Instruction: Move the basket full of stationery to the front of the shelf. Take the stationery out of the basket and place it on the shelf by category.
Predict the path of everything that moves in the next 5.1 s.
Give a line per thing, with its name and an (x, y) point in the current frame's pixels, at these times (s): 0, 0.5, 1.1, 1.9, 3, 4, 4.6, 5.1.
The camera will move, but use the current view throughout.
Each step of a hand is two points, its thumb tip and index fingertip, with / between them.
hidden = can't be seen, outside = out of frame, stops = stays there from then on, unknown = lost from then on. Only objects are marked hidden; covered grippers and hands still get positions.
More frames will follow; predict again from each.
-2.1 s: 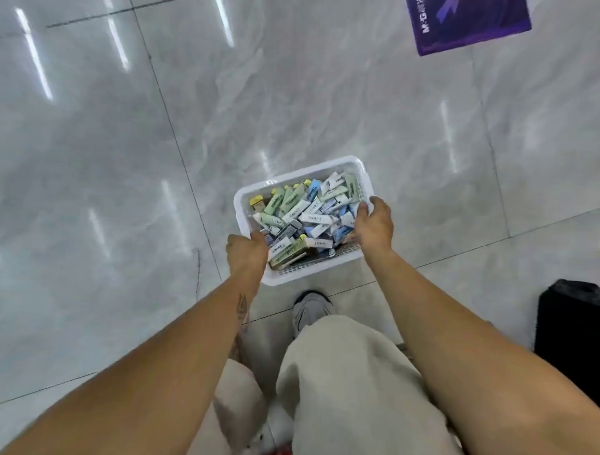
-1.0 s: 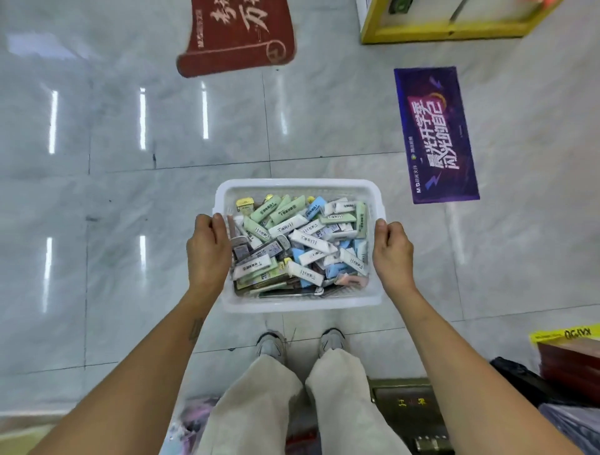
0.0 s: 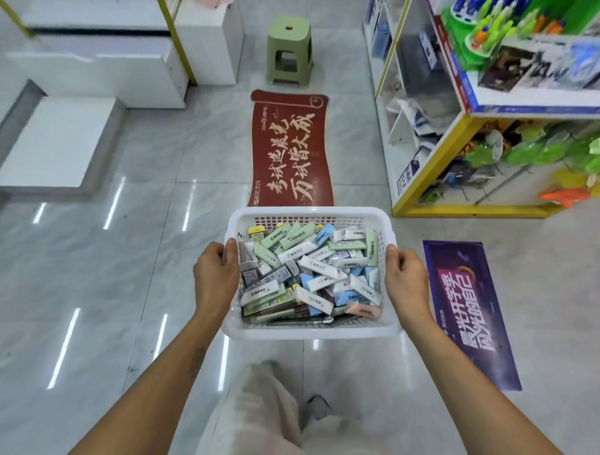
white plastic basket of stationery: (310, 272) (302, 99) outside outside outside (356, 42) (350, 66) (348, 75)
left hand: (230, 231)/(229, 255) (243, 44)/(243, 65) outside outside outside (356, 15)/(354, 19) (352, 44)/(351, 46) (347, 60)/(356, 60)
right hand: (391, 237)/(390, 260) (365, 64)/(361, 82) outside outside outside (365, 37)/(362, 46) (356, 66)/(355, 68) (353, 70)/(358, 72)

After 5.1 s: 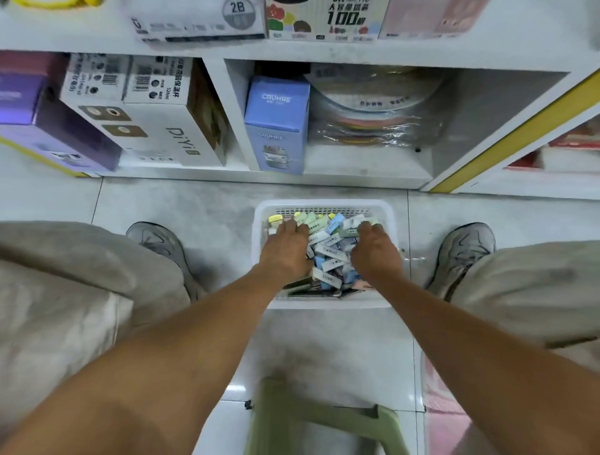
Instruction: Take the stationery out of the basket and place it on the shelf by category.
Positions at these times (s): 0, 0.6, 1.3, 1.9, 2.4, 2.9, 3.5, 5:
bunch of erasers and pencil lead cases: hidden hidden (331, 254) (331, 228) (327, 191) (303, 198) outside outside
grey pencil lead case: hidden hidden hidden hidden (324, 254) (337, 247) outside hidden
blue eraser: hidden hidden hidden hidden (345, 189) (321, 180) outside outside
left hand: (311, 262)/(304, 227) (318, 283)/(317, 221) (314, 268)/(324, 237) (331, 254)/(329, 218) (351, 216)/(336, 194) (332, 212)/(318, 191) (407, 5)/outside outside
right hand: (364, 247)/(363, 229) (340, 263)/(339, 232) (349, 267)/(339, 252) (379, 260)/(366, 236) (331, 247)/(334, 222) (355, 269)/(344, 249) outside outside

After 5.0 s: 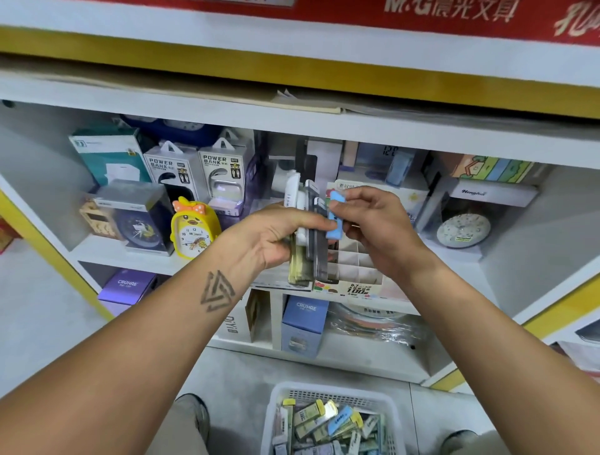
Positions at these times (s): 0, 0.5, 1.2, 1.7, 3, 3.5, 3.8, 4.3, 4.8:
bunch of erasers and pencil lead cases: (307, 230) (242, 228) (203, 231) (238, 237) (287, 236) (301, 239) (306, 245) (298, 241) (282, 242)
grey pencil lead case: hidden hidden hidden hidden hidden hidden (318, 250) (325, 234) (337, 213)
blue eraser: (335, 215) (293, 231) (247, 263) hidden hidden hidden hidden hidden hidden
left hand: (333, 236)/(336, 226) (263, 231)/(259, 221) (228, 235)/(229, 225) (264, 223)/(269, 221) (310, 239)/(305, 229) (332, 243)/(334, 236) (333, 242)/(333, 240) (330, 230)/(330, 230) (312, 234)/(299, 228)
right hand: (333, 203)/(335, 202) (307, 217)/(309, 214) (258, 253)/(253, 250) (250, 237)/(257, 205) (345, 220)/(345, 208) (306, 208)/(315, 213) (306, 218)/(316, 229) (330, 211)/(326, 217) (351, 197)/(350, 186)

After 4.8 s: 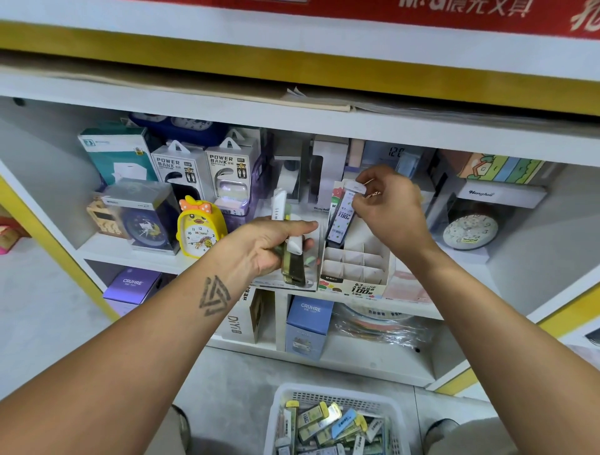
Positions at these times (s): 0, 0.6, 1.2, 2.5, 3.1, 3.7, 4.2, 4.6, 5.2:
bunch of erasers and pencil lead cases: (289, 241) (289, 242) (280, 246) (203, 237) (210, 243) (215, 243) (229, 226) (237, 218) (235, 236)
grey pencil lead case: (343, 213) (339, 227) hidden (334, 224) stops
white eraser: hidden hidden (290, 243) (269, 241) (277, 256) (271, 263) (270, 266) stops
green eraser: hidden hidden hidden hidden hidden hidden (251, 241) (265, 233) (292, 255)
left hand: (318, 233)/(305, 228) (323, 228)/(307, 230) (319, 238)/(309, 232) (231, 230)/(222, 230) (236, 238)/(228, 238) (243, 237)/(235, 236) (253, 209)/(245, 211) (253, 196)/(244, 199) (258, 225)/(251, 225)
right hand: (358, 196)/(357, 185) (351, 214)/(347, 211) (292, 222)/(296, 229) (270, 231)/(270, 231) (283, 246)/(272, 240) (274, 254)/(267, 250) (256, 232)/(260, 237) (285, 236)/(282, 228) (306, 249)/(298, 237)

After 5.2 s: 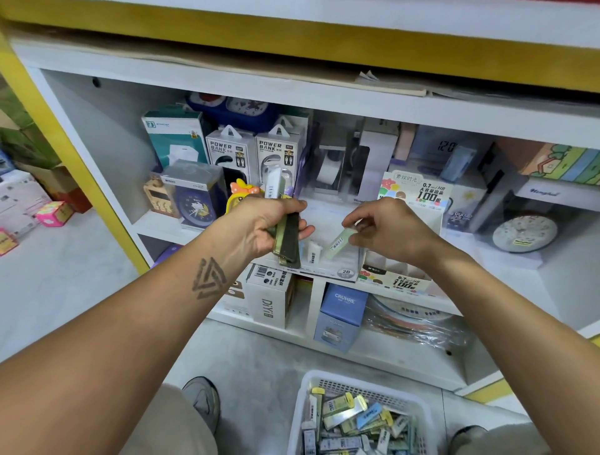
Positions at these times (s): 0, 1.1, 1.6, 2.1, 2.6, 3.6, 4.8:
bunch of erasers and pencil lead cases: (284, 220) (286, 236) (293, 255) (277, 237) (265, 230) (272, 238) (266, 238)
green eraser: (339, 242) (329, 258) stops
white eraser: hidden (295, 195) (313, 215) (328, 207) (328, 229) (314, 241) hidden
white eraser: hidden hidden hidden (295, 197) (276, 189) (293, 199) (321, 232)
left hand: (307, 211)/(300, 210) (319, 232)/(307, 232) (325, 248)/(319, 238) (303, 225)/(293, 221) (291, 218)/(281, 214) (300, 230)/(289, 225) (296, 229)/(284, 229)
right hand: (352, 238)/(344, 226) (335, 248)/(332, 248) (321, 206)/(326, 199) (343, 199)/(339, 196) (325, 221)/(325, 218) (316, 228)/(306, 225) (330, 227)/(322, 221)

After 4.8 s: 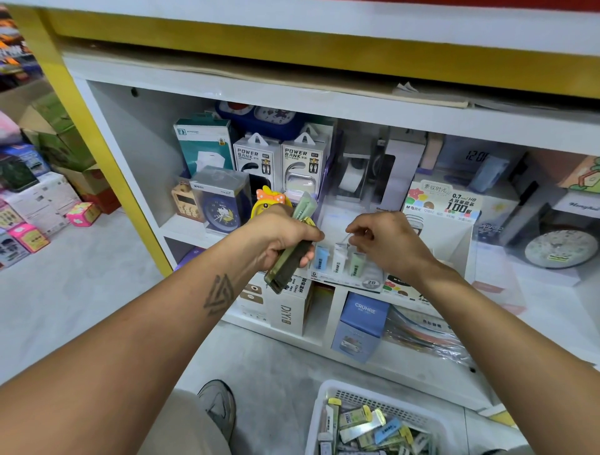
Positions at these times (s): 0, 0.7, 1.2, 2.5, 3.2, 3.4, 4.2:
bunch of erasers and pencil lead cases: (291, 246) (295, 249) (311, 262) (307, 248) (313, 258) (316, 268) (310, 252)
green eraser: (305, 205) (310, 210) (335, 222) (363, 255) hidden hidden hidden
green eraser: hidden hidden hidden (323, 205) (338, 221) (346, 228) (361, 247)
left hand: (321, 238)/(310, 237) (324, 242)/(313, 239) (350, 259)/(343, 250) (338, 238)/(330, 239) (349, 254)/(343, 250) (354, 262)/(347, 255) (337, 218)/(334, 235)
right hand: (354, 236)/(347, 230) (344, 239)/(341, 241) (344, 221)/(341, 209) (360, 240)/(380, 251) (359, 216)/(351, 220) (351, 210)/(349, 222) (373, 237)/(360, 232)

